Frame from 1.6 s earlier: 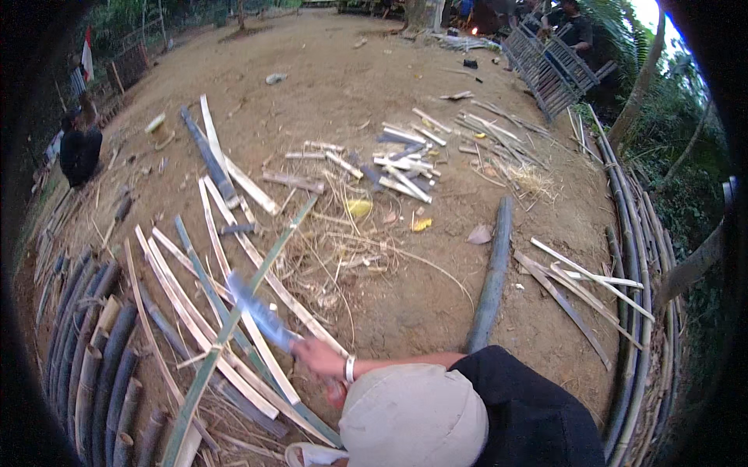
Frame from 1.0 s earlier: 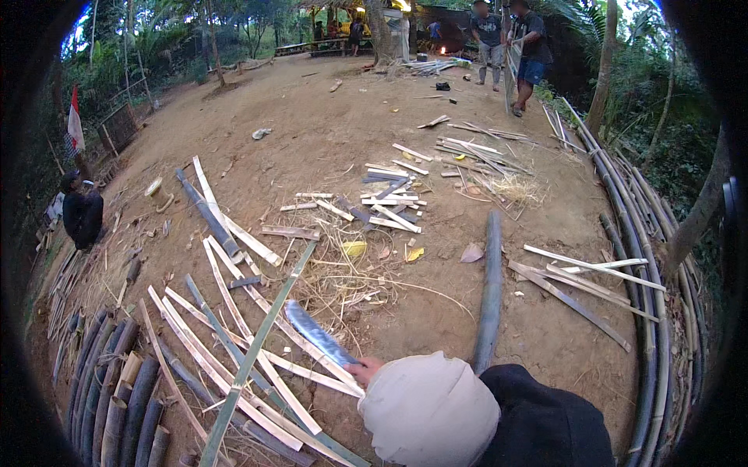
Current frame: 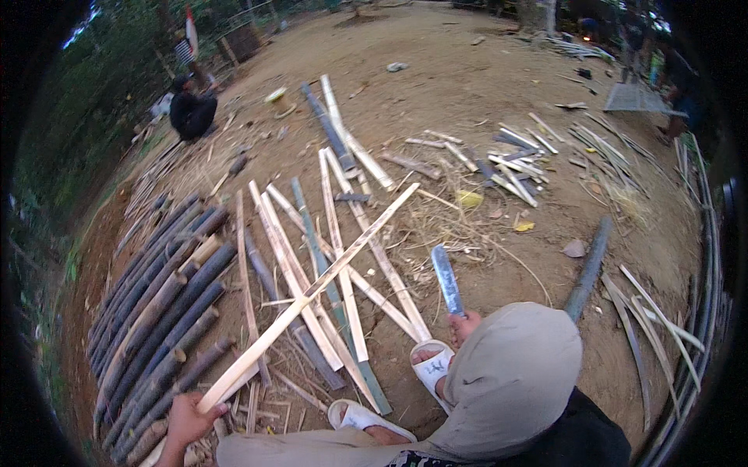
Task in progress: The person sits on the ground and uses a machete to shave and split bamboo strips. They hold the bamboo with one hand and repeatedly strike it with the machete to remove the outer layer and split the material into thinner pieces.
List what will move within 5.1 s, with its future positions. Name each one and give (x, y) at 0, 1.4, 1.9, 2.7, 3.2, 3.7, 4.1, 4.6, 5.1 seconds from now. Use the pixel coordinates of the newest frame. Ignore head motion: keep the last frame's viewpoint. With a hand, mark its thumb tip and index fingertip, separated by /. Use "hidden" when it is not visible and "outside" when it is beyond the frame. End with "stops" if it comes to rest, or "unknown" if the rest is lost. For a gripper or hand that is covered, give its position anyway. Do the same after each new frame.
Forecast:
machete: (448, 284) (476, 292) (488, 287) (484, 293) (478, 293) (487, 271) (406, 164) (311, 175) (288, 201)
bamboo strip with a splinter at its node: (318, 286) (282, 271) stops
bamboo strip with a dark patch: (378, 249) (378, 249) (376, 235) (371, 247) (350, 243) (336, 226) (322, 183) (368, 159) (360, 164)
left hand: (224, 411)/(207, 408) (382, 328)/(376, 324) (432, 316)/(411, 314) (397, 316)/(402, 315) (382, 317)/(377, 320) (389, 363)/(388, 365) (401, 384)/(386, 375) (422, 379)/(393, 374) (432, 366)/(404, 358)
right hand: (451, 319)/(455, 323) (477, 324)/(481, 320) (502, 316)/(507, 303) (499, 323)/(504, 309) (493, 321)/(497, 312) (501, 307)/(505, 297) (421, 185)/(426, 187) (364, 152)/(337, 184) (346, 201)/(322, 191)

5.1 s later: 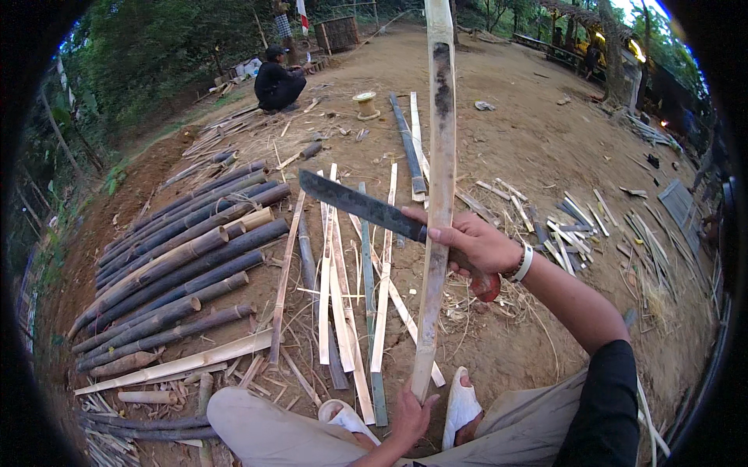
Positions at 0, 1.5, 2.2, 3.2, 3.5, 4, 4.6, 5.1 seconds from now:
machete: (376, 211) (445, 149) (351, 305) (277, 339) (278, 319) (308, 315) (320, 312) (320, 315)
bamboo strip with a dark patch: (441, 198) (225, 194) (266, 306) (253, 320) (251, 315) (286, 300) (317, 293) (316, 296)
left hand: (435, 397)/(413, 381) (26, 213)/(69, 155) (136, 354)/(168, 324) (139, 391)/(176, 363) (145, 413)/(184, 376) (158, 444)/(196, 396) (154, 440)/(194, 401) (141, 417)/(182, 386)
right hand: (430, 231)/(407, 213) (476, 203)/(493, 197) (399, 347)/(404, 334) (332, 385)/(336, 370) (338, 383)/(337, 359) (361, 360)/(368, 345) (377, 345)/(375, 337) (383, 346)/(380, 336)

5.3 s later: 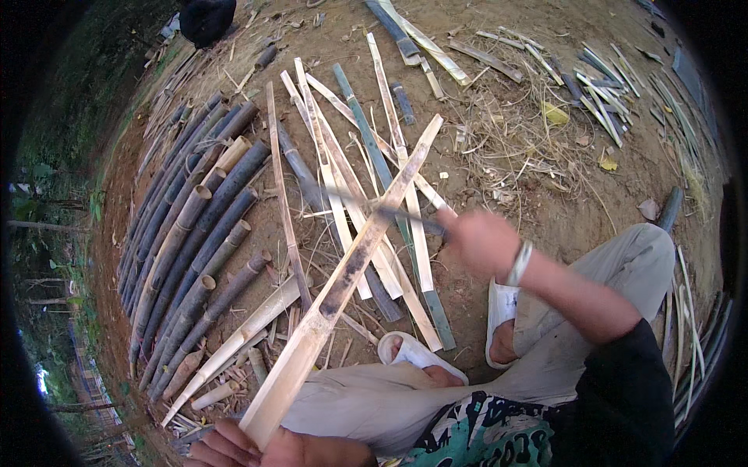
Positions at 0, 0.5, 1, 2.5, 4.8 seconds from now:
machete: (397, 212) (317, 283) (303, 307) (401, 199) (414, 197)
bamboo strip with a dark patch: (318, 321) (259, 330) (260, 325) (267, 351) (206, 303)
right hand: (453, 240)/(444, 225) (430, 299)/(428, 280) (419, 311)/(414, 292) (460, 237)/(460, 222) (448, 226)/(459, 227)

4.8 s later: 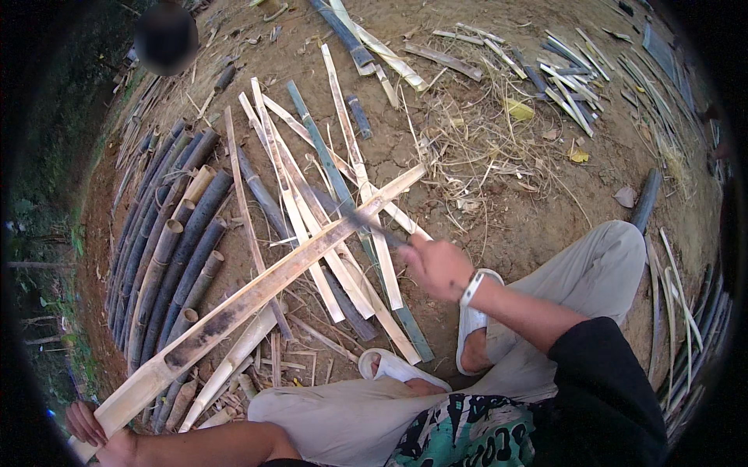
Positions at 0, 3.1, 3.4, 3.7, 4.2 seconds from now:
machete: (368, 224) (429, 189) (437, 179) (400, 145) (244, 381)
bamboo strip with a dark patch: (187, 348) hidden (246, 366) (193, 389) (235, 388)
right hand: (404, 250)/(417, 248) (448, 209)/(456, 223) (446, 203)/(457, 217) (416, 209)/(433, 206) (364, 403)/(357, 381)

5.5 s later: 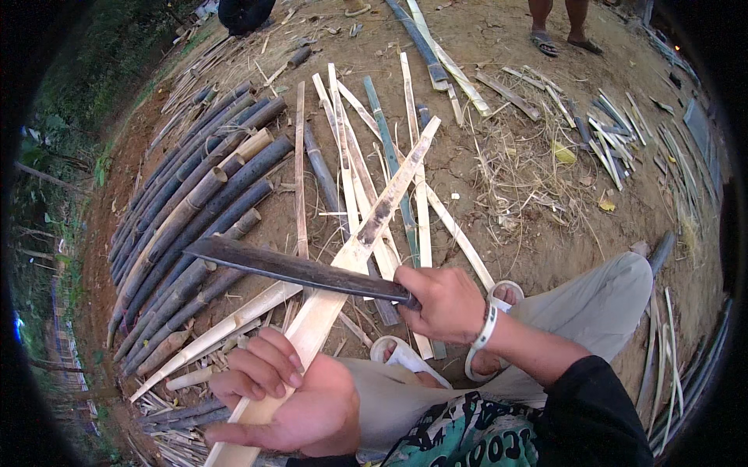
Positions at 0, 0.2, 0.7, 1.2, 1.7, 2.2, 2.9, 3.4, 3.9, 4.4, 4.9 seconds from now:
machete: (313, 273) (297, 299) (334, 262) (326, 251) (375, 197) (440, 162) (336, 235) (349, 214) (416, 168) (420, 148) (461, 157)
bamboo strip with a dark patch: (331, 292) (328, 300) (347, 302) (337, 297) (349, 286) (344, 268) (340, 256) (334, 265) (334, 260) (327, 264) (319, 241)
left hand: (203, 430)/(260, 397) (204, 435)/(260, 401) (229, 458)/(282, 415) (213, 447)/(269, 408) (214, 447)/(272, 408) (197, 430)/(254, 397) (188, 445)/(237, 403) (184, 440)/(231, 402) (180, 436)/(228, 397) (175, 433)/(218, 396) (167, 414)/(203, 363)
right hand: (407, 304)/(407, 285) (402, 321)/(404, 301) (428, 296)/(424, 279) (418, 293)/(415, 276) (438, 240)/(439, 227) (471, 199)/(470, 190) (421, 257)/(415, 242) (425, 235)/(418, 223) (449, 189)/(446, 183) (454, 169)/(454, 163) (476, 198)/(481, 204)

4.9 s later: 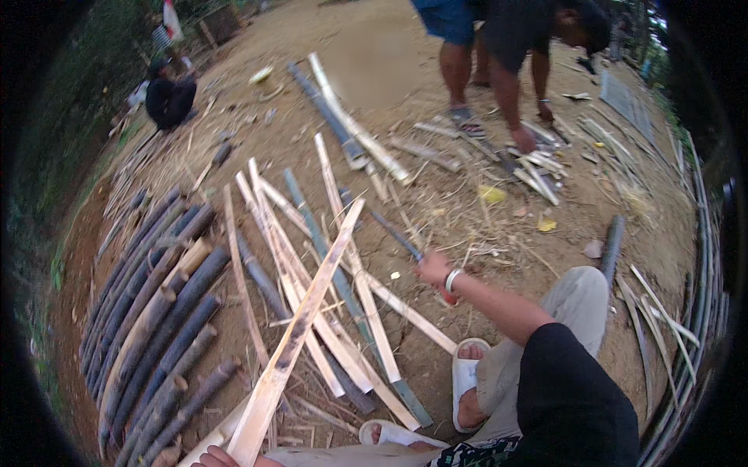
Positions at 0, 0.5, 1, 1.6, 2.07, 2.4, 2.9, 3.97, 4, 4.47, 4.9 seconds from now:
machete: (394, 232) (389, 279) (413, 251) (279, 322) (270, 394) (297, 371) (324, 383) outside outside outside outside
bamboo strip with a dark patch: (277, 374) (282, 358) (119, 327) (163, 389) (234, 435) (256, 416) (275, 424) outside outside outside outside
right hand: (418, 269)/(425, 272) (410, 310)/(418, 322) (442, 290)/(442, 301) (355, 368)/(370, 365) (351, 421)/(366, 408) (357, 390)/(370, 380) (379, 405)/(387, 399) outside outside outside outside

